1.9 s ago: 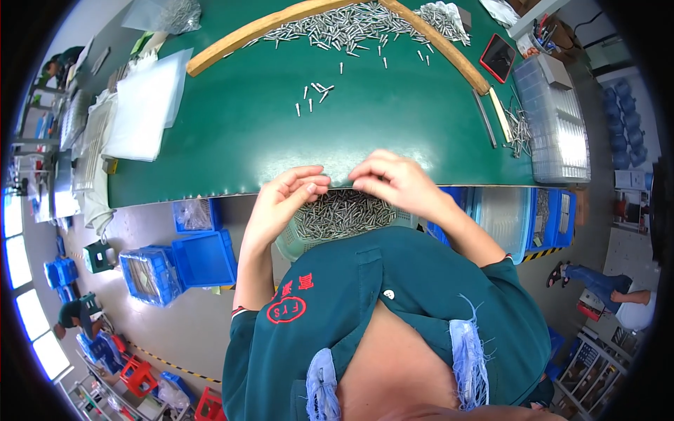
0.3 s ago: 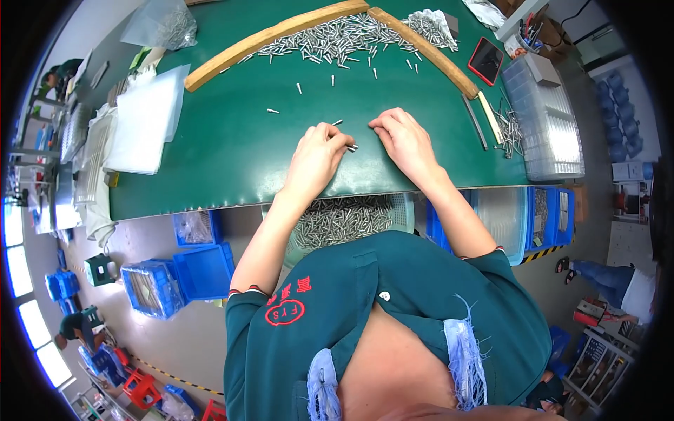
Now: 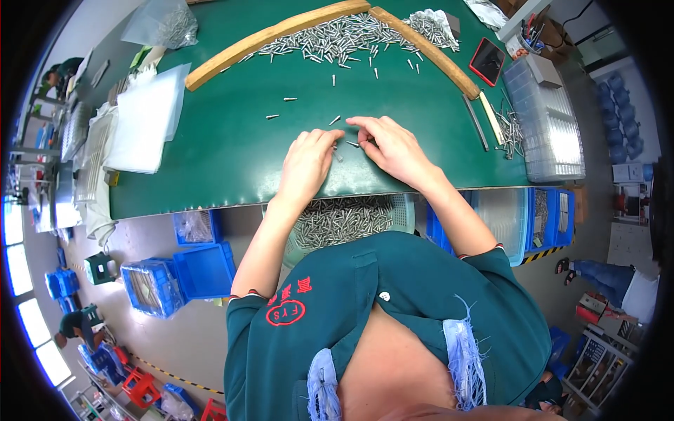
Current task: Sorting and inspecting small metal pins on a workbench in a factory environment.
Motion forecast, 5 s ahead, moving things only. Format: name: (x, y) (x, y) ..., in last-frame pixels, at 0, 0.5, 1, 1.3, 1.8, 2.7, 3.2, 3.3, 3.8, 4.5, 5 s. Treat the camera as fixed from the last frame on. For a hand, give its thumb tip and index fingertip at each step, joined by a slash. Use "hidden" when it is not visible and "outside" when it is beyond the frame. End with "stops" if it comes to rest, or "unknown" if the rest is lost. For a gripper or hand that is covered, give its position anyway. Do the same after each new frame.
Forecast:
small bunch of metal pins: (343, 146) (338, 151) (335, 156) (347, 147) (350, 141) (342, 154) (342, 161) (343, 162) (346, 158) (350, 160) (339, 162)
left hand: (333, 151)/(339, 141) (329, 162)/(330, 152) (311, 131)/(311, 122) (322, 140)/(316, 132) (314, 95)/(307, 88) (329, 156)/(325, 142) (331, 164)/(328, 153) (330, 166)/(326, 155) (332, 169)/(335, 158) (345, 170)/(346, 154) (323, 154)/(330, 141)
right hand: (367, 143)/(352, 122) (346, 161)/(340, 143) (337, 163)/(336, 153) (342, 153)/(341, 143) (347, 144)/(348, 137) (356, 165)/(351, 146) (346, 173)/(344, 151) (347, 173)/(343, 152) (360, 170)/(357, 148) (371, 161)/(368, 155) (351, 172)/(349, 159)

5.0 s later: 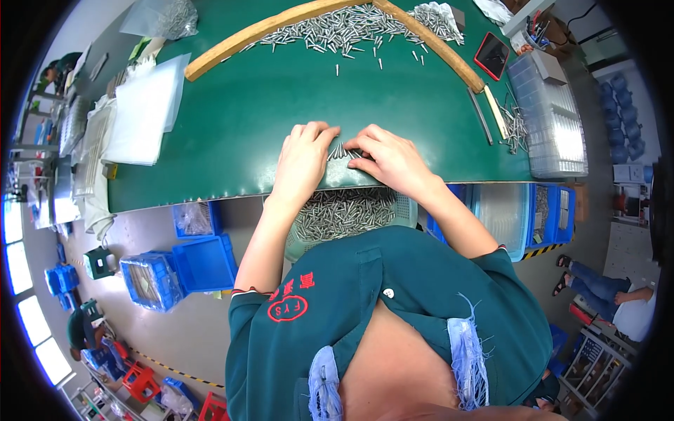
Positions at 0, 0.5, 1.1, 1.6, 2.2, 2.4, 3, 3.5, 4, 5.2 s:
small bunch of metal pins: (343, 153) (343, 158) (347, 163) (348, 164) (349, 177) (352, 192) (360, 191) (355, 197) (353, 199) (372, 159)
left hand: (327, 144)/(334, 132) (331, 166)/(329, 153) (338, 173)/(331, 163) (333, 173)/(328, 169) (339, 200)/(353, 197) (349, 189)/(367, 192) (363, 193)/(376, 197) (359, 198)/(371, 205) (359, 202)/(370, 211) (348, 197)/(361, 184)
right hand: (354, 164)/(353, 151) (350, 168)/(345, 148) (362, 171)/(357, 154) (351, 176)/(348, 154) (352, 181)/(346, 171) (357, 195)/(350, 185) (371, 192)/(352, 173) (367, 198)/(347, 167) (366, 202)/(344, 175) (378, 143)/(368, 153)

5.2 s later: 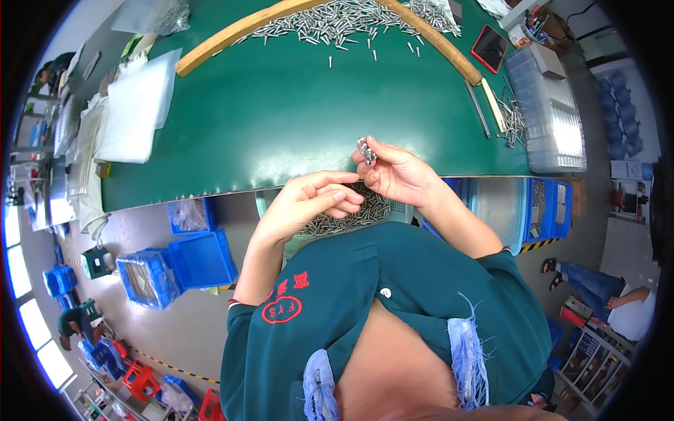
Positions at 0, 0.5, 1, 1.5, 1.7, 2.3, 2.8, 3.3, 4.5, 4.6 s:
loose heap of metal pins: hidden hidden hidden (336, 23) (335, 31) (342, 63) (341, 86) stops
left hand: (341, 190)/(355, 177) (295, 184)/(308, 172) (287, 166)/(294, 148) (304, 60)/(295, 26) (330, 55)/(317, 23) (288, 57)/(269, 35) (344, 121)/(335, 74) (321, 147)/(308, 111) (353, 127)/(349, 110) (354, 131)/(350, 114)
right hand: (373, 136)/(362, 145) (376, 141)/(366, 147) (356, 176)/(347, 164) (352, 44)/(362, 7) (335, 41)/(345, 14) (369, 61)/(381, 27) (342, 114)/(340, 72) (387, 135)/(389, 106) (373, 133)/(372, 122) (376, 130)/(371, 117)

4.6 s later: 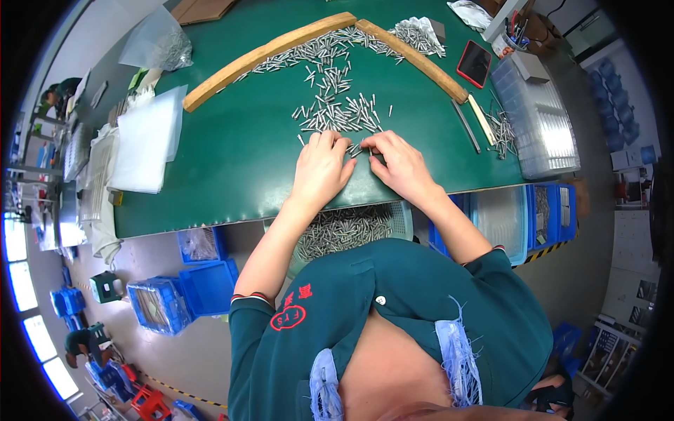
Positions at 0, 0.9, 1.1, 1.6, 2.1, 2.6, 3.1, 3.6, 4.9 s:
small bunch of metal pins: (357, 151) (352, 179) (353, 181) (357, 180) (355, 185) (355, 186) (355, 187) (354, 194) (351, 216)
left hand: (351, 161)/(347, 144) (344, 189)/(344, 176) (344, 190)/(342, 177) (347, 191)/(345, 178) (343, 191)/(344, 184) (350, 217)/(363, 216) (345, 195)/(344, 188) (343, 218)/(356, 215) (351, 220)/(363, 224)
right hand: (371, 158)/(366, 146) (358, 187)/(357, 169) (357, 189)/(356, 174) (361, 188)/(361, 172) (356, 192)/(355, 177) (355, 193)/(346, 184) (359, 194)/(355, 181) (357, 195)/(355, 188) (361, 221)/(343, 197)

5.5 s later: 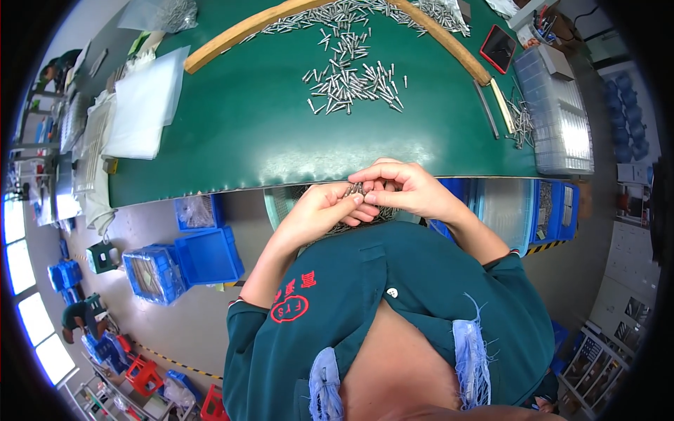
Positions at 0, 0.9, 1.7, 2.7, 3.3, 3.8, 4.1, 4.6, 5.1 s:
small bunch of metal pins: (355, 191) (351, 189) (375, 171) hidden hidden hidden hidden hidden hidden
small bunch of metal pins: hidden hidden hidden (387, 105) (387, 122) (377, 130) (379, 132) (377, 135) (378, 141)
left hand: (358, 195)/(371, 199) (355, 199)/(346, 208) (328, 185)/(334, 181) (378, 120)/(378, 107) (364, 109)/(371, 96) (366, 140)/(370, 125) (371, 142)/(371, 127) (366, 146)/(365, 132) (364, 150)/(359, 142)
right hand: (368, 199)/(352, 181) (354, 184)/(348, 183) (373, 157)/(368, 165) (394, 111)/(399, 101) (384, 129)/(387, 117) (385, 138)/(383, 119) (394, 139)/(392, 128) (381, 144)/(377, 125) (381, 150)/(380, 134)

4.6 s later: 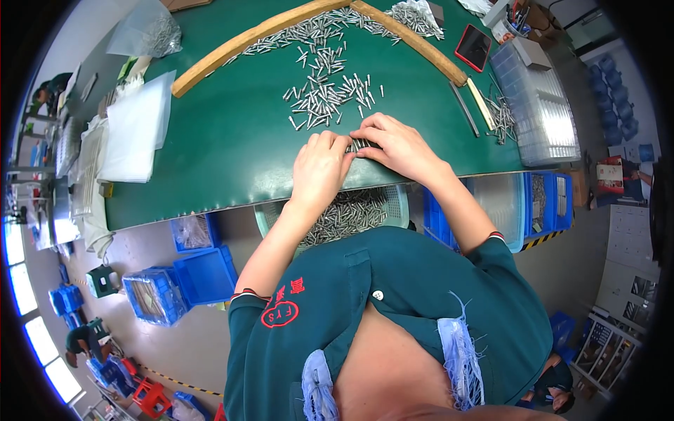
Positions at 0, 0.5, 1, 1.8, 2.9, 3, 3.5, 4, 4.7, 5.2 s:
small bunch of metal pins: (358, 145) (359, 151) (349, 184) (344, 193) (345, 191) (345, 191) (345, 191) (344, 191) (356, 202) hidden
single metal pin: hidden hidden hidden hidden hidden hidden hidden hidden (297, 179) (326, 190)
left hand: (349, 157)/(347, 143) (347, 161)/(342, 154) (346, 190)/(365, 195) (342, 196)/(357, 198) (343, 191)/(361, 200) (343, 191)/(361, 200) (343, 192)/(361, 201) (344, 193)/(359, 197) (304, 180)/(324, 182) (333, 196)/(337, 194)
right hand: (363, 154)/(358, 136) (364, 160)/(361, 145) (353, 184)/(348, 175) (354, 200)/(334, 183) (352, 197)/(336, 186) (353, 197)/(336, 186) (353, 195)/(336, 186) (350, 194)/(336, 186) (353, 192)/(345, 195) (334, 181)/(332, 180)

